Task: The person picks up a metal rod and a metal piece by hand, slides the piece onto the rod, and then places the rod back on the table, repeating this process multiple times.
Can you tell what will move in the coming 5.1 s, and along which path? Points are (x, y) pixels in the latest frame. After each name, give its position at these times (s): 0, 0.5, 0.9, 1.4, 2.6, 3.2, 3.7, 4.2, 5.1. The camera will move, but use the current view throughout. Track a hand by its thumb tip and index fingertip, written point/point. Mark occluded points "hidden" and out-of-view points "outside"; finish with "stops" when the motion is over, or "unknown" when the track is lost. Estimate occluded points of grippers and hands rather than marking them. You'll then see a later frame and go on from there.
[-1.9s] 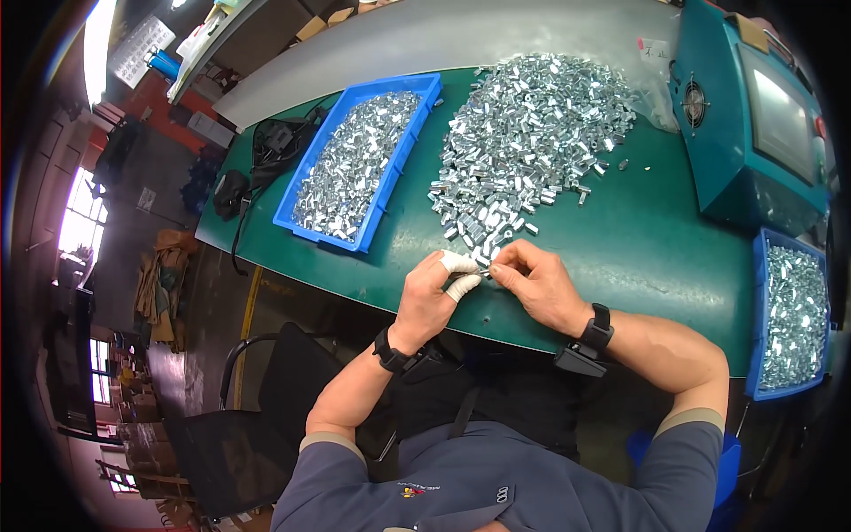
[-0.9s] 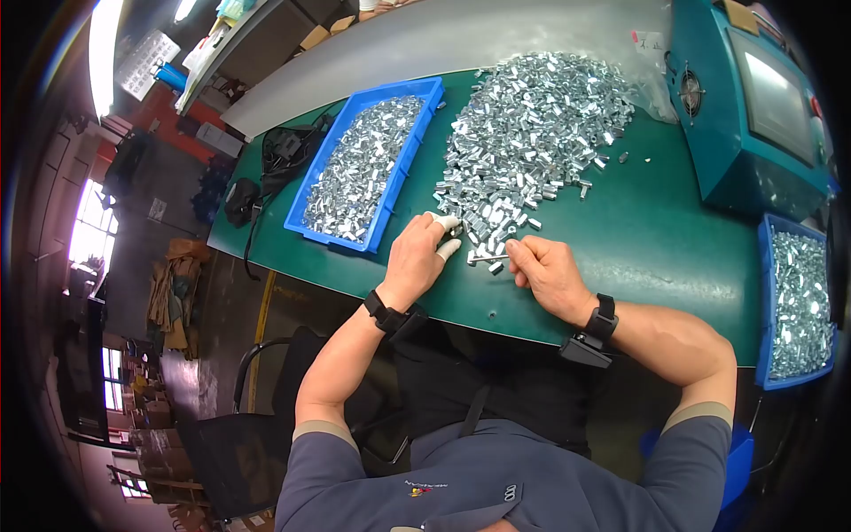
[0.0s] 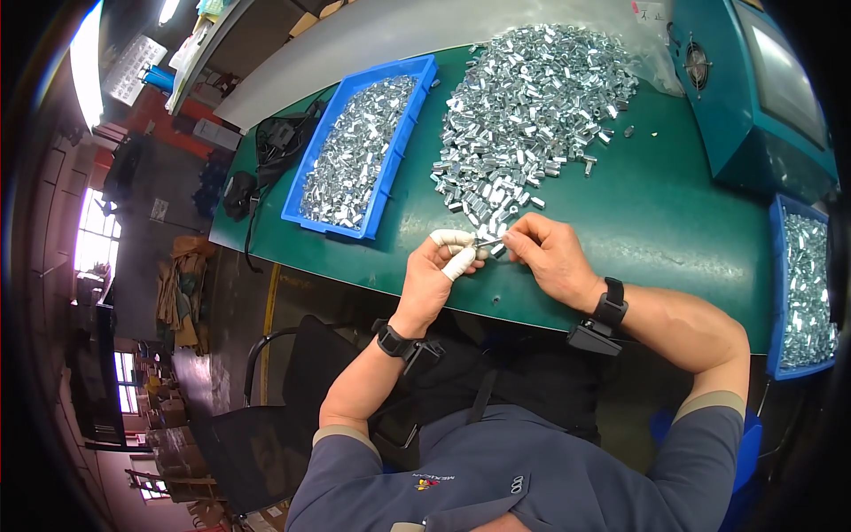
small metal sleeve: (476, 245) (485, 255) (435, 236) hidden hidden hidden hidden hidden hidden
small metal sleeve: hidden hidden hidden (454, 215) (463, 248) (491, 247) hidden hidden hidden
left hand: (470, 252)/(469, 239) (481, 265)/(484, 251) (428, 236)/(427, 228) (452, 225)/(452, 206) (462, 260)/(468, 238) (488, 261)/(499, 231) (390, 191)/(385, 177) (456, 237)/(454, 226) (473, 242)/(474, 232)
right hand: (505, 237)/(509, 245) (496, 245)/(509, 265) (505, 229)/(512, 257) (501, 233)/(508, 257) (500, 238)/(507, 253) (504, 238)/(508, 249) (511, 219)/(519, 248) (512, 221)/(512, 232) (510, 224)/(514, 252)

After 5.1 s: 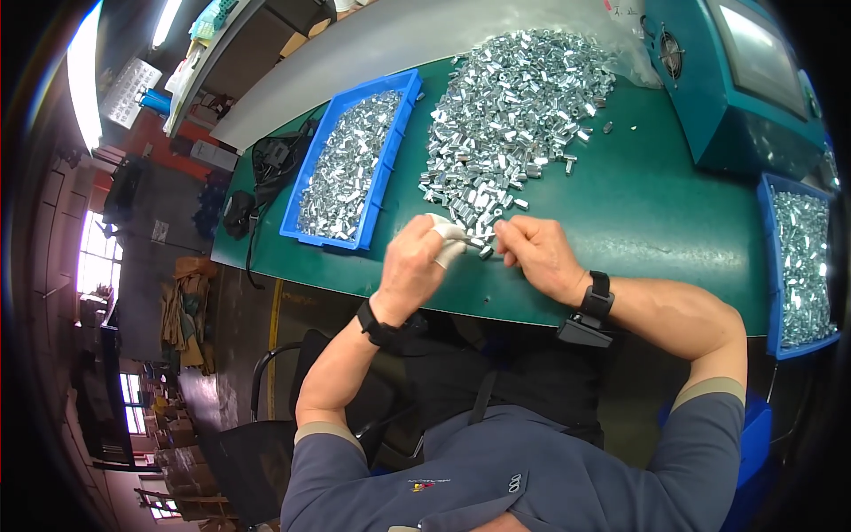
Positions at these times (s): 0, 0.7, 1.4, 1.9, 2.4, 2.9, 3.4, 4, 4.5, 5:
small metal sleeve: hidden (448, 253) (463, 251) (480, 247) (476, 249) hidden hidden hidden hidden hidden
small metal sleeve: hidden hidden hidden hidden hidden hidden (468, 259) (455, 255) (451, 249) (463, 247)
left hand: (461, 246)/(461, 237) (442, 261)/(448, 244) (461, 259)/(460, 247) (482, 257)/(481, 243) (476, 257)/(475, 243) (348, 193)/(343, 182) (467, 266)/(472, 251) (456, 266)/(457, 252) (451, 259)/(449, 247) (462, 254)/(461, 243)
right hand: (495, 227)/(501, 254) (499, 219)/(501, 248) (491, 239)/(494, 249) (491, 242)/(496, 262) (493, 232)/(499, 263) (512, 206)/(509, 245) (508, 210)/(506, 247) (500, 217)/(502, 250) (494, 236)/(498, 255) (500, 237)/(499, 250)

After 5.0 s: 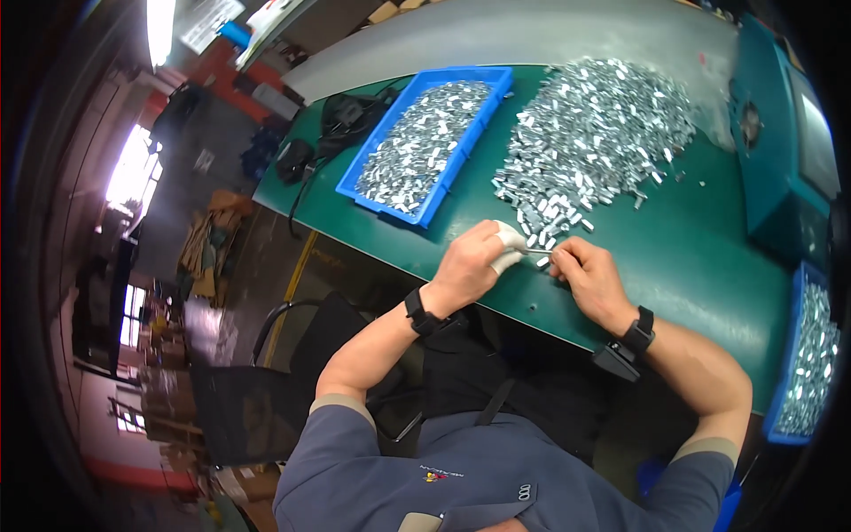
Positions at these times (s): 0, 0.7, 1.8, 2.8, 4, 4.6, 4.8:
thin metal rod: (536, 251) (547, 256) (551, 242) (547, 236) (542, 252) (542, 261) (541, 261)
small metal sleeve: (520, 250) (536, 257) hidden hidden hidden hidden hidden
small metal sleeve: hidden hidden hidden (520, 236) (527, 250) (535, 261) (533, 260)
left hand: (517, 256)/(520, 245) (534, 262)/(534, 250) (489, 228)/(486, 219) (516, 247)/(520, 235) (524, 254)/(528, 248) (531, 264)/(532, 257) (529, 265)/(531, 257)
right hand: (556, 250)/(551, 262) (556, 259)/(550, 260) (568, 237)/(564, 263) (569, 235)/(561, 259) (555, 248)/(554, 268) stops

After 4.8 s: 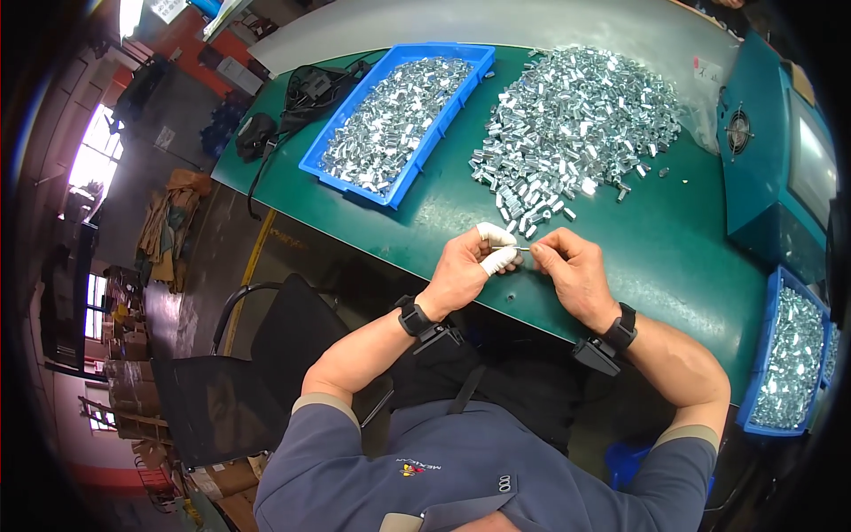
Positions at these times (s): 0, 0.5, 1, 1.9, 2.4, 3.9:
thin metal rod: (523, 249) (523, 239) (521, 232) (520, 227) (523, 240) (519, 229)
small metal sleeve: hidden hidden (482, 175) (495, 220) (514, 238) hidden
left hand: (510, 252)/(511, 244) (439, 192)/(438, 185) (479, 184)/(484, 168) (490, 226)/(492, 215) (510, 244)/(511, 233) (433, 150)/(436, 131)
right hand: (536, 241)/(536, 256) (545, 228)/(542, 261) (543, 227)/(540, 254) (540, 231)/(537, 241) (534, 237)/(532, 257) (540, 233)/(536, 239)

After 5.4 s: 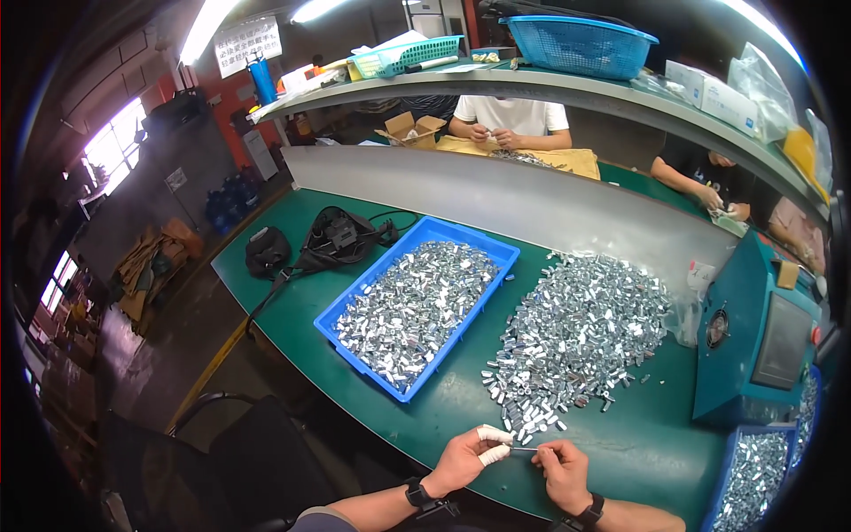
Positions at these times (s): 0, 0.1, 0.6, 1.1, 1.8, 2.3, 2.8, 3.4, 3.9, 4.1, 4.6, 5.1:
thin metal rod: (524, 450) (526, 447) (523, 455) (526, 453) (547, 468) (546, 467) (546, 462) (541, 461) (540, 467) (539, 464) (550, 461) (553, 462)
small metal sleeve: (508, 446) (509, 446) (515, 453) (518, 450) (539, 467) (536, 466) (529, 460) hidden hidden hidden hidden hidden
small metal sleeve: hidden hidden hidden hidden hidden hidden hidden hidden (472, 388) (497, 418) (535, 456) (531, 461)
left hand: (503, 449)/(509, 439) (505, 449)/(510, 439) (511, 457)/(514, 449) (517, 454)/(521, 445) (535, 471)/(539, 462) (533, 470)/(535, 461) (524, 462)/(526, 453) (459, 353)/(470, 334) (466, 396)/(480, 382) (489, 425)/(499, 409) (535, 456)/(536, 447) (532, 462)/(529, 461)
right hand: (543, 450)/(539, 450) (544, 449)/(540, 449) (529, 452)/(525, 464) (537, 451)/(534, 452) (556, 468)/(552, 476) (556, 468)/(555, 470) (562, 459)/(558, 473) (560, 458)/(556, 471) (560, 462)/(556, 474) (559, 463)/(556, 472) (567, 457)/(562, 462) (574, 454)/(568, 461)

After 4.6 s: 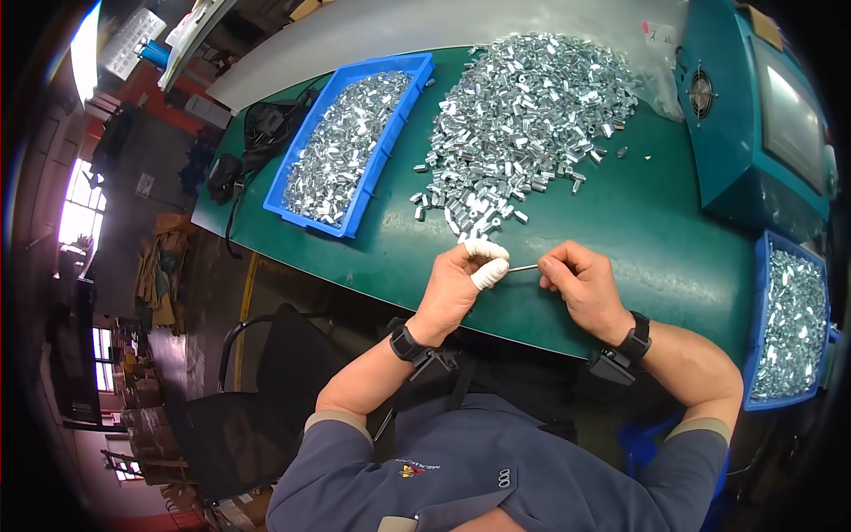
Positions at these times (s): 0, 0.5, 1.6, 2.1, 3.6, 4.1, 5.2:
thin metal rod: (524, 269) (526, 269) (520, 276) (506, 275) (505, 280) (508, 280) (522, 280)
small metal sleeve: (504, 265) (503, 274) (512, 276) (360, 202) hidden hidden hidden
small metal sleeve: hidden hidden hidden hidden (434, 261) (480, 267) (503, 281)
left hand: (503, 264)/(503, 254) (504, 275)/(502, 274) (510, 283)/(514, 271) (362, 205)/(361, 193) (426, 269)/(432, 252) (473, 270)/(479, 255) (501, 288)/(503, 272)
right hand: (542, 261)/(541, 269) (548, 255)/(547, 267) (528, 270)/(536, 290) (529, 270)/(530, 281) (528, 276)/(532, 285) (530, 277)/(533, 285) (527, 286)/(529, 283)

